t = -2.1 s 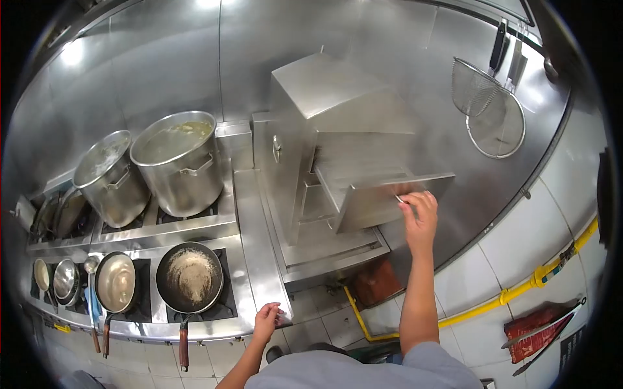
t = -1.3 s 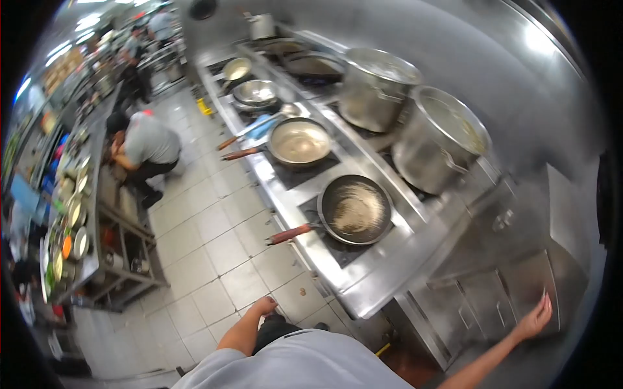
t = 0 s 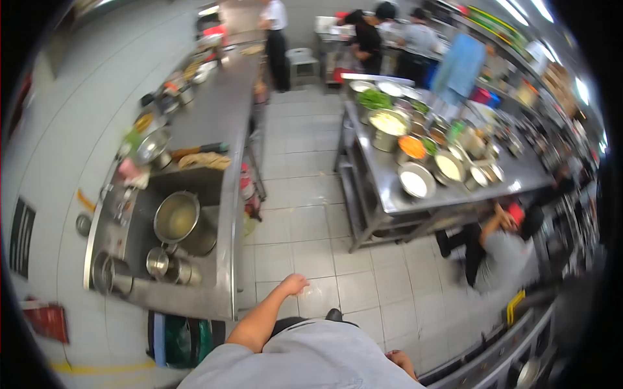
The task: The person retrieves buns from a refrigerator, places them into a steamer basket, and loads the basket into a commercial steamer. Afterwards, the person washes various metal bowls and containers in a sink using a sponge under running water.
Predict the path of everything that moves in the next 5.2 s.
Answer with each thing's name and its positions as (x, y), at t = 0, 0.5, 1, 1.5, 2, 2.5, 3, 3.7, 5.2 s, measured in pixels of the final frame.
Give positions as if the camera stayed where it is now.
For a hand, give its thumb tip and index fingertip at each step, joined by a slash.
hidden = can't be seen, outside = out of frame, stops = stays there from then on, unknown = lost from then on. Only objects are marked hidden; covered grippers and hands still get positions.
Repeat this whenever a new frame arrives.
blue-grey sponge: hidden hidden (101, 263) (101, 263) (101, 263) (106, 280) (92, 252) (202, 202) (146, 218)
left hand: (309, 281)/(306, 286) (198, 206)/(203, 206) (185, 217)/(186, 225) (188, 223)/(187, 227) (176, 221)/(174, 223) (167, 225)/(162, 226) (173, 225)/(174, 227) (185, 226)/(185, 228) (138, 222)/(139, 225)
right hand: (385, 352)/(386, 354) (329, 218)/(331, 221) (199, 176)/(199, 181) (183, 213)/(177, 210) (120, 227)/(123, 226) (115, 279)/(105, 281) (89, 250)/(86, 248) (192, 201)/(195, 202) (155, 216)/(151, 216)

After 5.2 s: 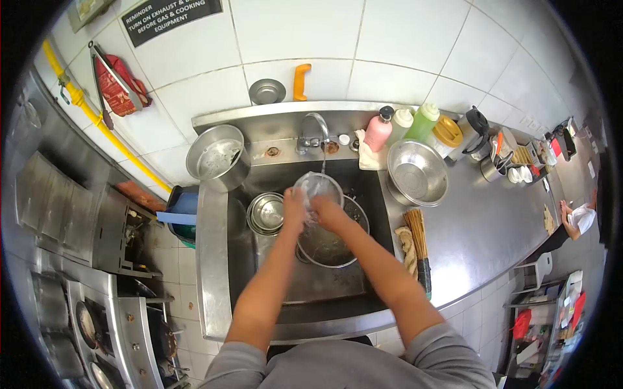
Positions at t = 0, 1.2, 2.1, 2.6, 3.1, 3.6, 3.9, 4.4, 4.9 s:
blue-grey sponge: (312, 197) (334, 215) (341, 253) (360, 262) (365, 274) (366, 277) (364, 276) (359, 279) (352, 270)
small steel bowl: (318, 196) (298, 209) (282, 287) (277, 274) stops
left hand: (300, 191)/(300, 188) (284, 214)/(277, 201) (274, 275)/(275, 272) (325, 229)/(321, 225) (325, 229)/(319, 229) (334, 227)/(336, 222) (332, 220)/(344, 211) (326, 209)/(327, 203) (320, 208)/(321, 203)
right hand: (317, 213)/(315, 205) (319, 219)/(322, 215) (336, 262)/(342, 245) (355, 262)/(357, 256) (360, 274)/(359, 268) (362, 277)/(359, 269) (360, 276)/(356, 269) (358, 276)/(352, 271) (366, 255)/(350, 261)

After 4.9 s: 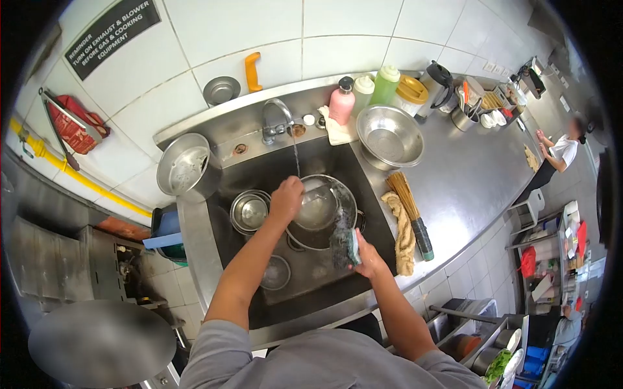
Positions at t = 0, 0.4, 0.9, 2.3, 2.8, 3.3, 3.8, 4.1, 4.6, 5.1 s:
blue-grey sponge: (349, 247) (304, 175) (295, 185) (331, 251) (339, 260) (346, 259) stops
small steel bowl: (314, 204) (308, 175) (296, 181) (273, 272) stops
left hand: (300, 193)/(300, 188) (285, 182)/(282, 179) (272, 179)/(274, 175) (261, 261)/(259, 257) (310, 209)/(309, 200) (309, 207)/(308, 203) (305, 198)/(304, 194) (304, 197)/(304, 195) (307, 196)/(307, 195) (309, 196)/(308, 195)
right hand: (358, 228)/(343, 238) (302, 191)/(302, 173) (302, 195)/(289, 181) (329, 254)/(327, 243) (340, 263)/(339, 250) (345, 265)/(348, 249) (347, 264)/(347, 249) (346, 263)/(347, 249) (347, 262)/(349, 246) (344, 257)/(343, 239)

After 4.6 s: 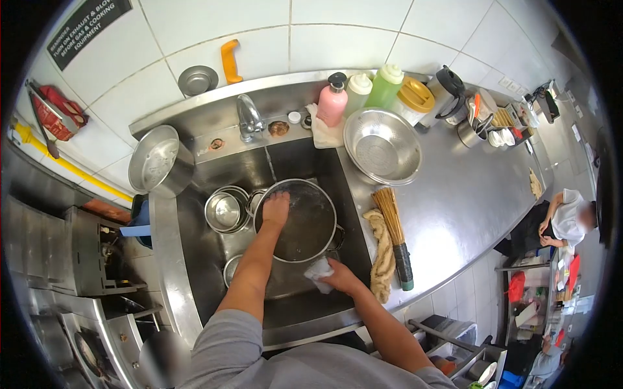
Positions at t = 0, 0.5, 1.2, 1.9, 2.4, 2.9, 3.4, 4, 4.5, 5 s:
blue-grey sponge: (318, 274) (315, 273) (281, 199) (275, 194) (261, 214) (301, 217) (316, 266) (322, 269) stops
small steel bowl: hidden (289, 210) (265, 192) (252, 201) (242, 216) (236, 275) (248, 273) stops
left hand: (284, 202)/(284, 200) (282, 205)/(280, 204) (246, 193)/(252, 190) (234, 200)/(233, 186) (240, 204)/(234, 208) (232, 258)/(226, 253) (279, 228)/(278, 222) (295, 216)/(294, 212) (296, 219)/(299, 212) (276, 197)/(285, 184)
right hand: (317, 279)/(323, 261) (312, 277)/(315, 255) (282, 207)/(277, 197) (279, 206)/(269, 197) (255, 211)/(254, 202) (303, 213)/(298, 205) (314, 266)/(310, 258) (318, 271)/(315, 263) stops

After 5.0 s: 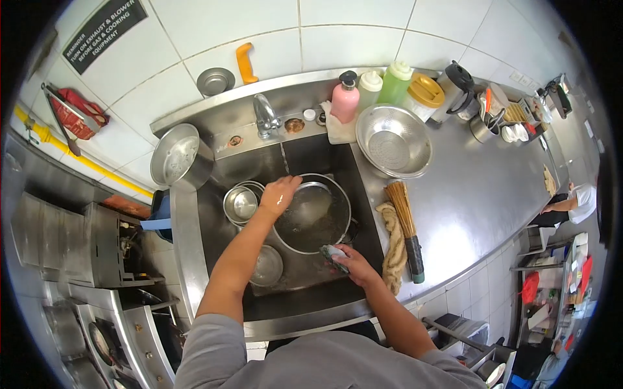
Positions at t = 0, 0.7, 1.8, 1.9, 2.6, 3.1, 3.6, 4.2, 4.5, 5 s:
blue-grey sponge: (335, 257) (333, 260) (337, 255) (338, 255) (333, 257) (333, 259) (337, 247) (284, 183) (283, 193) (296, 184)
small steel bowl: hidden hidden hidden hidden hidden (312, 191) (306, 187) (286, 178) (285, 177) (277, 189)
left hand: (293, 190)/(300, 178) (305, 209)/(300, 200) (310, 215)/(308, 214) (308, 215)/(306, 215) (311, 194)/(314, 190) (311, 193)/(310, 189) (286, 194)/(284, 189) (259, 182)/(262, 177) stops
right hand: (333, 257)/(330, 249) (331, 262)/(327, 254) (334, 259)/(332, 250) (334, 259)/(332, 249) (329, 263)/(327, 251) (329, 264)/(326, 252) (333, 249)/(331, 235) (288, 200)/(283, 192) (287, 202)/(283, 196) (293, 198)/(287, 187)

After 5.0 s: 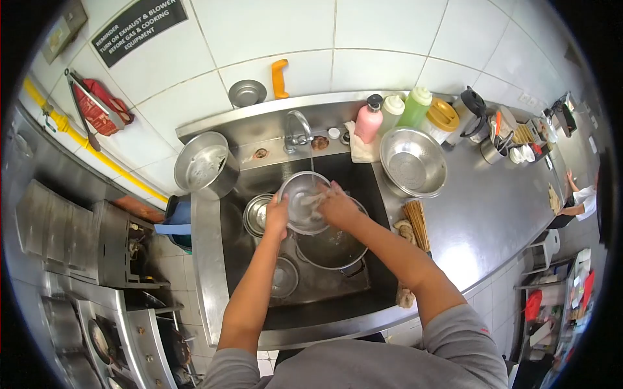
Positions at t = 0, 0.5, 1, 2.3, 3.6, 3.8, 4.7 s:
blue-grey sponge: (321, 199) (298, 202) (311, 227) (360, 262) (362, 258) (360, 234) (341, 210)
small steel bowl: (307, 202) (314, 221) (291, 196) (286, 276) stops
small steel bowl: hidden hidden hidden hidden (337, 219) (336, 220) (321, 215)
left hand: (287, 195)/(289, 188) (292, 216)/(298, 198) (282, 211)/(266, 191) (319, 244)/(317, 239) (328, 224)/(329, 218) (313, 213)/(313, 207) (299, 209)/(299, 200)
right hand: (318, 213)/(312, 202) (309, 208)/(301, 201) (308, 218)/(315, 210) (361, 261)/(355, 251) (364, 257)/(356, 245) (360, 231)/(353, 221) (342, 219)/(337, 212)

